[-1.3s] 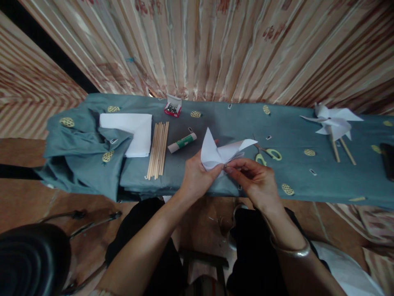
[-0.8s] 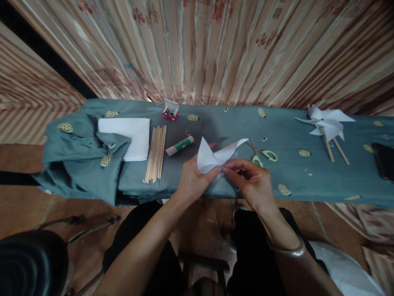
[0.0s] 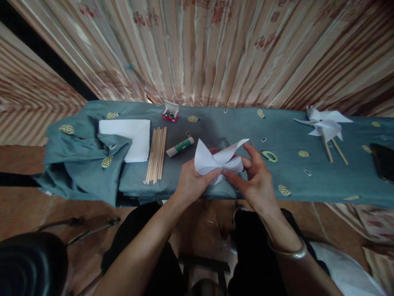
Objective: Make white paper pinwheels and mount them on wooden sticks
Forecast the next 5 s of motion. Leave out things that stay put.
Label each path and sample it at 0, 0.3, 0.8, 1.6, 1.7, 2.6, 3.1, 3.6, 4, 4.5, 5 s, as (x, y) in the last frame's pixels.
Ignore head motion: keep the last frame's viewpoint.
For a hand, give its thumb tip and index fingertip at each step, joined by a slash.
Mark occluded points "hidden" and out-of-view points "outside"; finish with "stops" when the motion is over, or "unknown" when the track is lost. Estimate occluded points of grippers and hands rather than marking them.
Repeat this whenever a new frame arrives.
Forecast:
white paper pinwheel: (219, 163) (219, 163) (219, 165) (219, 165) (219, 165) (218, 166) (218, 165) (218, 165) (217, 161) (217, 157) (217, 154)
small metal thumbtack: (223, 170) (222, 171) (221, 171) (221, 170) (221, 170) (221, 171) (221, 172) (222, 170) (221, 168) (218, 164) (220, 161)
left hand: (222, 170)/(216, 152) (222, 171)/(216, 159) (221, 170)/(217, 167) (221, 170)/(216, 167) (222, 170)/(216, 167) (222, 171)/(214, 172) (222, 171)/(213, 172) (222, 170)/(215, 168) (220, 166)/(214, 162) (219, 161)/(213, 159) (220, 159)/(214, 156)
right hand: (224, 172)/(241, 144) (224, 171)/(241, 144) (224, 170)/(241, 144) (222, 170)/(235, 147) (222, 170)/(235, 147) (222, 172)/(231, 152) (221, 174)/(230, 154) (223, 170)/(231, 151) (222, 168)/(236, 145) (221, 165)/(234, 142) (224, 162)/(227, 141)

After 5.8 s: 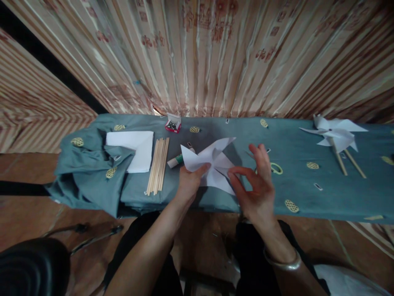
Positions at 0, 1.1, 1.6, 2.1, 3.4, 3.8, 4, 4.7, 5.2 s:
white paper pinwheel: (211, 163) (216, 167) (215, 169) (219, 169) (219, 170) (212, 164) (200, 159) (190, 163) (198, 167)
small metal thumbtack: (228, 171) hidden hidden (225, 183) (222, 180) (224, 181) (225, 180) (229, 178) (235, 173)
left hand: (211, 163)/(205, 160) (217, 170)/(211, 166) (214, 169)/(209, 165) (220, 172)/(215, 170) (222, 176)/(217, 172) (213, 169)/(207, 164) (203, 163)/(195, 157) (192, 168)/(183, 163) (201, 172)/(192, 167)
right hand: (234, 173)/(229, 173) (234, 189)/(226, 186) (236, 193)/(223, 185) (228, 186)/(224, 186) (225, 181)/(224, 185) (229, 183)/(226, 184) (246, 173)/(242, 172) (233, 178)/(230, 175) (239, 178)/(234, 177)

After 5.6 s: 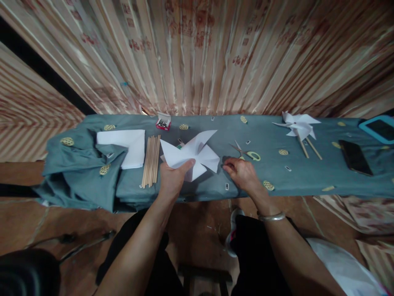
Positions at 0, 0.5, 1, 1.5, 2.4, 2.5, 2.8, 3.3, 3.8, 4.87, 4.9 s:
white paper pinwheel: (194, 156) (201, 155) (213, 156) (212, 158) (210, 162) stops
left hand: (196, 159)/(188, 156) (201, 159)/(196, 160) (213, 162)/(210, 164) (216, 164)/(211, 165) (217, 167)/(212, 167) (217, 168)/(211, 167) (216, 168)/(211, 166) (215, 167)/(210, 167) (216, 168)/(210, 168) (218, 172)/(212, 168) (218, 172)/(212, 168)
right hand: (227, 166)/(224, 165) (226, 166)/(223, 165) (221, 167)/(216, 167) (219, 168)/(218, 169) stops

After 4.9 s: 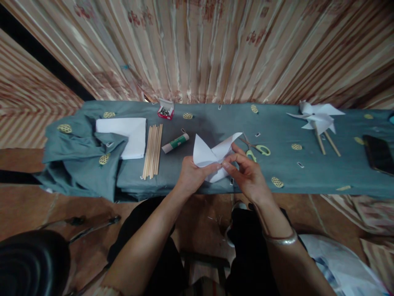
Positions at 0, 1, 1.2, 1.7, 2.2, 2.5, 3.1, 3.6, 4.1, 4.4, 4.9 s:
white paper pinwheel: (215, 156) (218, 161) stops
right hand: (223, 164)/(222, 165) (222, 168)/(232, 144) (221, 169)/(230, 145) (221, 167)/(234, 141) (220, 167)/(230, 143) (220, 168)/(229, 146) (220, 167)/(227, 150) (220, 166)/(226, 149) (220, 165)/(224, 151) stops

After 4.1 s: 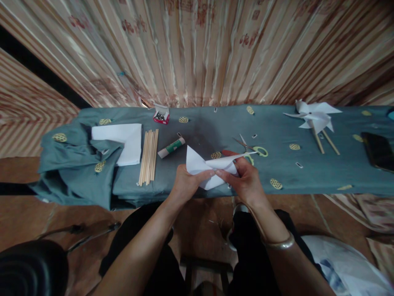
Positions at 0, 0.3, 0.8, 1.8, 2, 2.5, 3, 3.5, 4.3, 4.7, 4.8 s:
right hand: (215, 170)/(220, 155) (216, 170)/(221, 155) (215, 171)/(220, 156) (215, 169)/(221, 155) (215, 170)/(220, 155) (215, 169)/(222, 155) (216, 170)/(221, 156) (215, 170)/(220, 160) (214, 171)/(217, 163) stops

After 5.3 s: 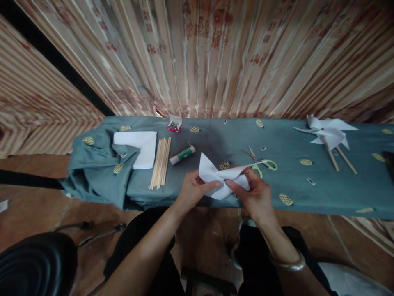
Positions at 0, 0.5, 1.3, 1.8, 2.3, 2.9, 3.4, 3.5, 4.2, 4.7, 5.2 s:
white paper pinwheel: (222, 177) (225, 178) (222, 180) (227, 184) (250, 185) (263, 188) (269, 192) (267, 192) (241, 196) (227, 197) (222, 194)
wooden stick: (167, 161) (167, 161) (169, 159) (187, 147) (244, 173) (244, 180) (243, 181) (242, 183) (227, 187) (221, 181) (216, 179)
left hand: (223, 184)/(219, 175) (166, 161)/(169, 161) (169, 166)/(166, 168) (179, 167)/(177, 169) (219, 186)/(216, 190) (219, 188)/(218, 190) (216, 187)/(216, 192) (216, 188)/(216, 194) (217, 185)/(219, 187) (219, 182)/(219, 185) (213, 186)/(214, 187)
right hand: (226, 180)/(230, 173) (230, 182)/(235, 176) (227, 183)/(231, 180) (233, 187)/(236, 176) (264, 187)/(263, 174) (273, 189)/(277, 180) (272, 192)/(281, 177) (268, 193)/(277, 174) (254, 195)/(246, 185) unknown

